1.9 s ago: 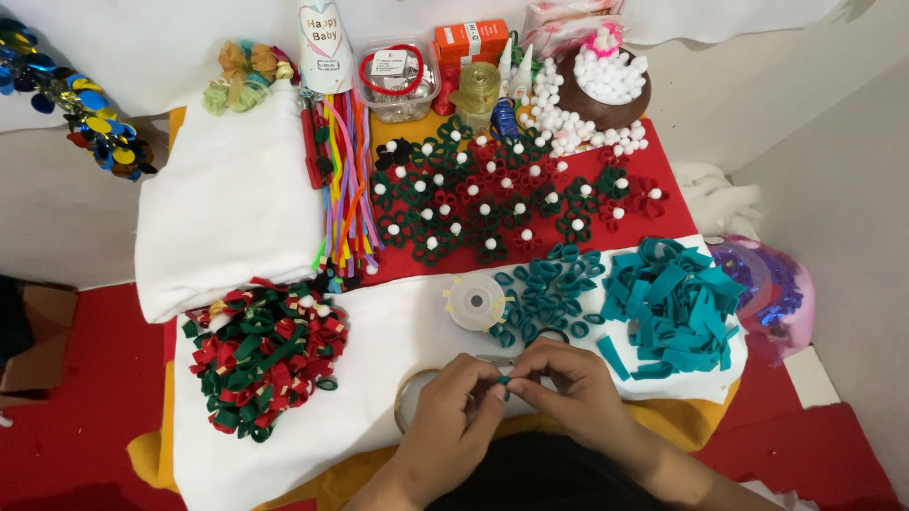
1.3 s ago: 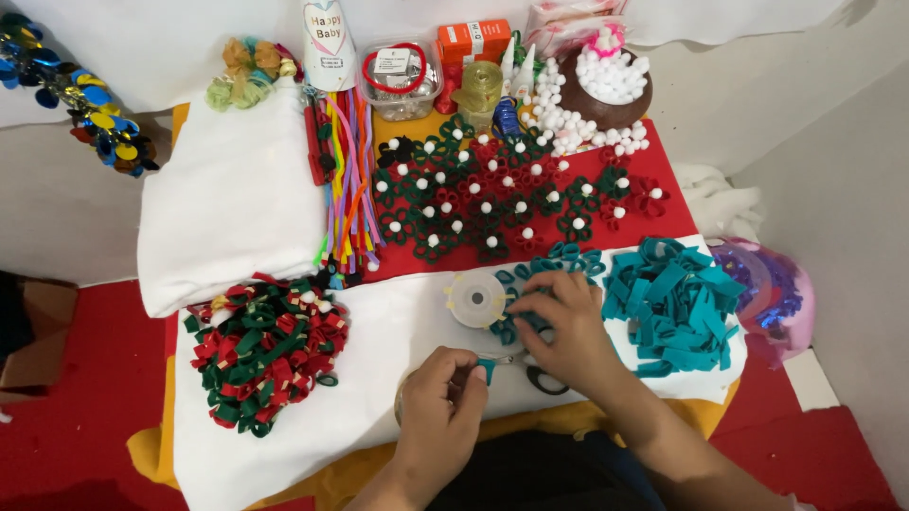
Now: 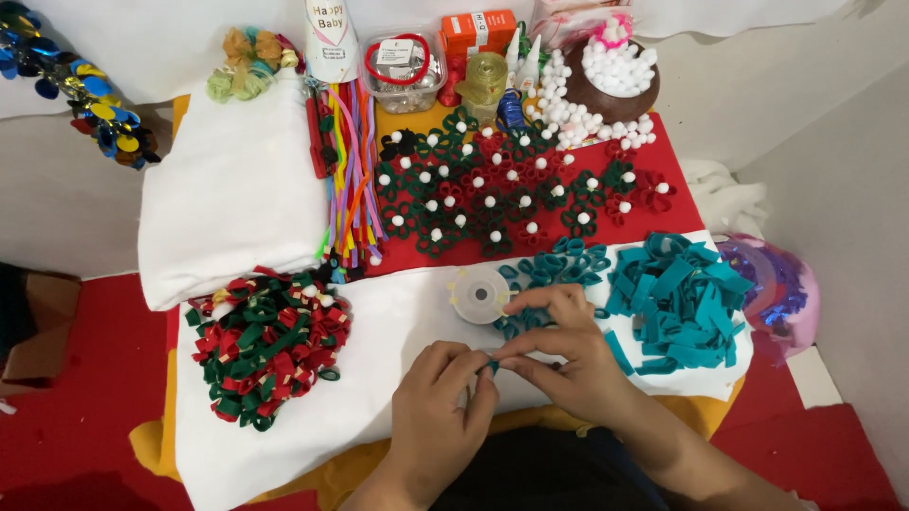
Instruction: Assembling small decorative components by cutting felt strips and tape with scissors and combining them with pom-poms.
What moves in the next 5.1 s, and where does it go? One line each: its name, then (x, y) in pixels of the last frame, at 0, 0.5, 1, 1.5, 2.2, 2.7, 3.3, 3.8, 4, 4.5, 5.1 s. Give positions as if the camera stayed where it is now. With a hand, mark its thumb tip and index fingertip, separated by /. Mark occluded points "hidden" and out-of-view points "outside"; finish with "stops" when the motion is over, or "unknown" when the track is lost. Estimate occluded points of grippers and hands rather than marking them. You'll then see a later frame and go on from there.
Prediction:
teal felt strip: (493, 366) (499, 371) (491, 372) (494, 373) (497, 364) (495, 363) (499, 368) (499, 372) (500, 371) (508, 383) (513, 389)
left hand: (483, 371)/(488, 360) (493, 374)/(495, 365) (489, 372)/(487, 368) (497, 374)/(494, 367) (501, 376)/(497, 348) (493, 368)/(497, 340) (505, 379)/(509, 348) (508, 376)/(516, 359) (505, 377)/(516, 358) (513, 389)/(525, 380) (499, 378)/(525, 372)
right hand: (503, 359)/(494, 356) (505, 366)/(498, 364) (508, 369)/(494, 366) (507, 372)/(503, 368) (510, 366)/(513, 364) (518, 359)/(518, 359) (519, 357)/(513, 366) (513, 374)/(506, 361) (516, 367)/(507, 354) (526, 379)/(517, 377) (517, 396)/(516, 381)

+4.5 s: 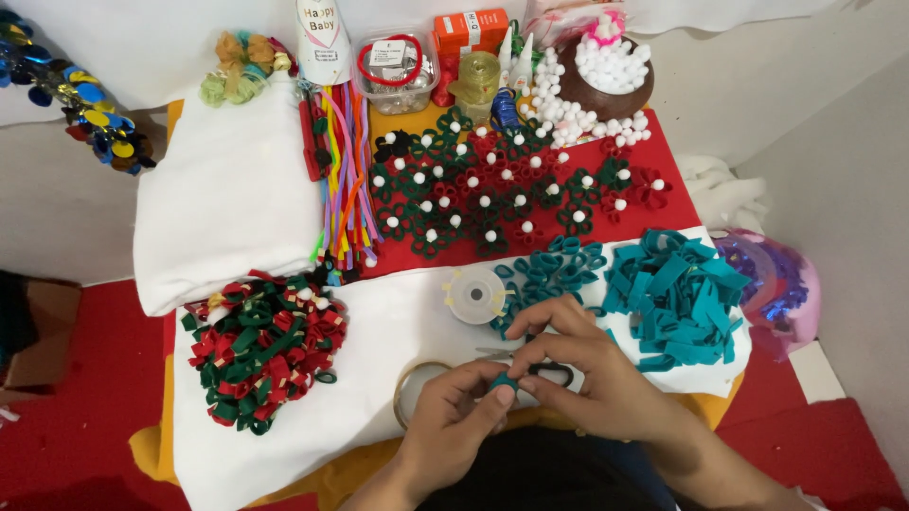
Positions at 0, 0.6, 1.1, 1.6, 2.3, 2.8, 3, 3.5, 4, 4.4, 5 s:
left hand: (509, 389)/(521, 380) (495, 378)/(522, 372) (508, 388)/(513, 376) (506, 389)/(514, 381) (513, 396)/(515, 389) (512, 396)/(514, 387) (511, 394)/(514, 390) (502, 393)/(509, 396) (503, 387)/(506, 381) stops
right hand: (521, 378)/(513, 377) (513, 396)/(511, 381) (516, 393)/(515, 385) (523, 394)/(522, 390) (532, 396)/(539, 399) (528, 394)/(528, 392) (526, 387)/(532, 390) (561, 356)/(562, 356) (517, 391)/(522, 386) (520, 384)/(519, 379) (515, 395)/(516, 387)

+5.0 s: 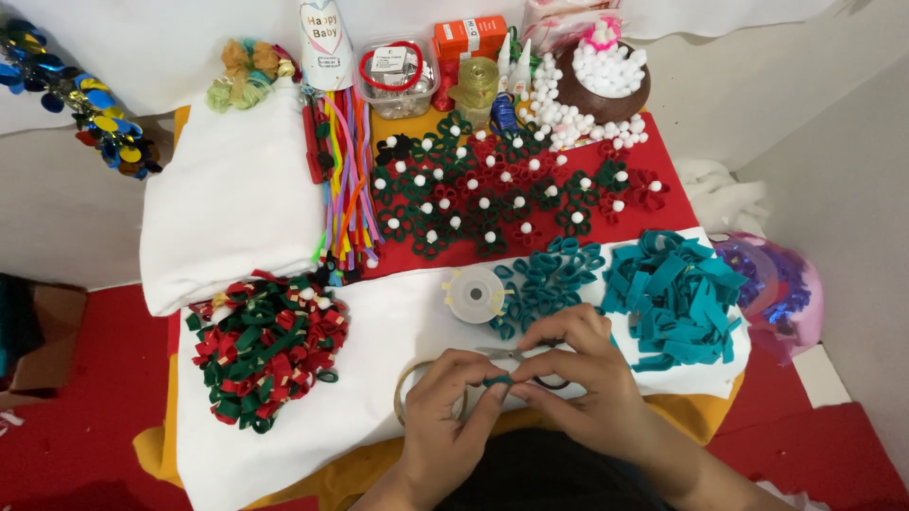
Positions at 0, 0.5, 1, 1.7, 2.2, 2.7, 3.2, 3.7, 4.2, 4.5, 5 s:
teal felt strip: (497, 380) (508, 371) (504, 368) (503, 366) (567, 291) hidden hidden hidden hidden hidden hidden
teal felt strip: hidden hidden hidden hidden hidden hidden hidden hidden hidden (652, 242) (545, 314)
left hand: (501, 383)/(505, 372) (511, 390)/(490, 342) (498, 375)/(505, 356) (502, 376)/(506, 355) (450, 340)/(451, 325) (433, 316)/(431, 304) (421, 316)/(420, 319) (424, 319)/(424, 319) (429, 321)/(429, 320) (427, 318)/(428, 318) (494, 345)/(492, 379)
right hand: (512, 388)/(513, 380) (520, 373)/(521, 368) (513, 388)/(521, 363) (518, 374)/(509, 370) (561, 290)/(556, 287) (559, 285)/(569, 299) (683, 266)/(682, 259) (632, 279)/(638, 264) (613, 267)/(641, 252) (642, 233)/(645, 227) (556, 334)/(569, 335)

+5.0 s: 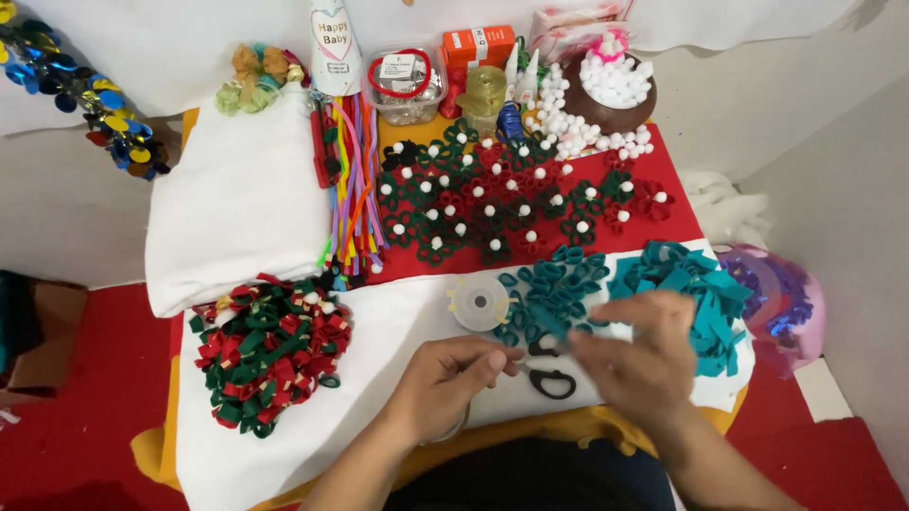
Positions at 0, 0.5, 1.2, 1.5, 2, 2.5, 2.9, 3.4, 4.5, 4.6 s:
teal felt strip: (551, 322) (512, 368) (513, 381) (514, 378) (511, 378) (474, 356) (434, 344) (434, 342) (444, 344) (442, 343)
left hand: (499, 353)/(497, 387) (506, 372)/(522, 368) (507, 373)/(512, 370) (503, 371)/(509, 370) (504, 373)/(505, 375) (468, 357)/(468, 361) (429, 348)/(430, 351) (429, 347)/(429, 352) (441, 349)/(441, 353) (439, 349)/(439, 353)
right hand: (562, 343)/(575, 344) (526, 374)/(524, 365) (514, 383)/(518, 370) (516, 392)/(521, 354) (511, 380)/(512, 382) (494, 350)/(489, 336) (466, 297)/(451, 305) (474, 285)/(452, 303) (450, 338)/(444, 333) (448, 340)/(444, 333)

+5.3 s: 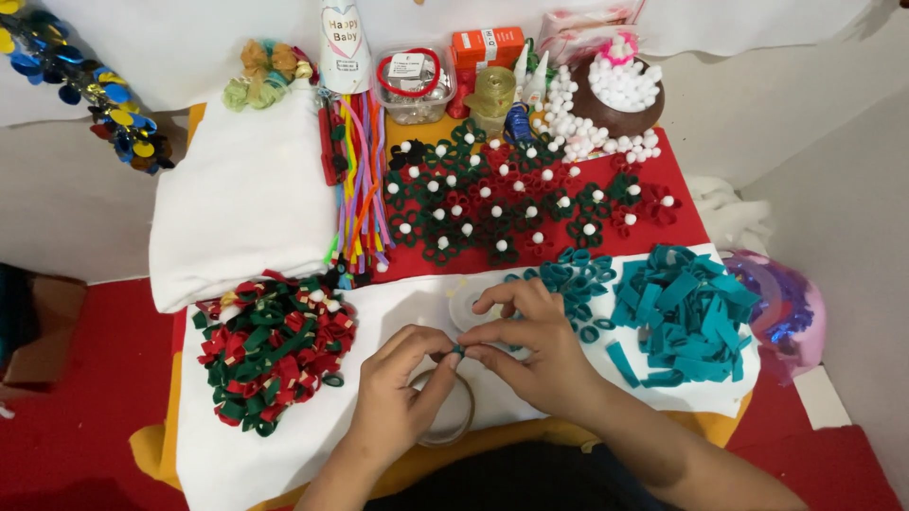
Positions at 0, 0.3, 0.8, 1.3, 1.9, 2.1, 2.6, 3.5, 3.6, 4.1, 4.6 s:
teal felt strip: (457, 351) (462, 352) (464, 347) (470, 354) (599, 266) (592, 264) hidden hidden hidden hidden hidden
left hand: (455, 353)/(455, 353) (459, 355)/(457, 353) (465, 361)/(458, 338) (473, 368)/(468, 346) (464, 363)/(452, 338) (462, 364)/(452, 340) (453, 354)/(456, 356) (461, 356)/(461, 359) stops
right hand: (467, 350)/(459, 343) (469, 356)/(467, 349) (483, 342)/(471, 335) (480, 363)/(474, 340) (591, 266)/(589, 260) (599, 269)/(587, 265) (617, 293)/(630, 285) (715, 245)/(714, 248) (720, 239)/(721, 241) (723, 236)/(721, 235) (735, 236)/(727, 241)

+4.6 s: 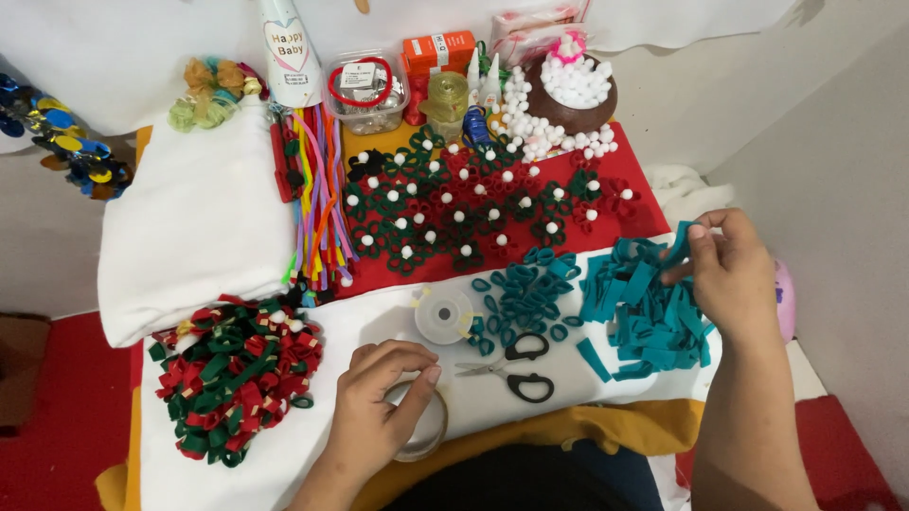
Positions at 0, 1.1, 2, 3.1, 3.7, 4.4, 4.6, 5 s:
teal felt strip: (677, 246) (488, 396) (479, 378) (480, 389) (434, 363) (414, 363) (417, 361) (422, 357)
left hand: (437, 369)/(435, 372) (478, 373)/(481, 381) (467, 380)/(475, 372) (475, 380)/(479, 382) (427, 359)/(430, 361) (406, 360)/(411, 364) (410, 358)/(413, 363) (414, 356)/(419, 358)
right hand: (697, 226)/(690, 231) (491, 390)/(491, 383) (482, 385)/(483, 370) (484, 383)/(481, 370) (447, 316)/(441, 312) (432, 286)/(431, 301) (431, 285)/(424, 301) (437, 342)/(431, 343)

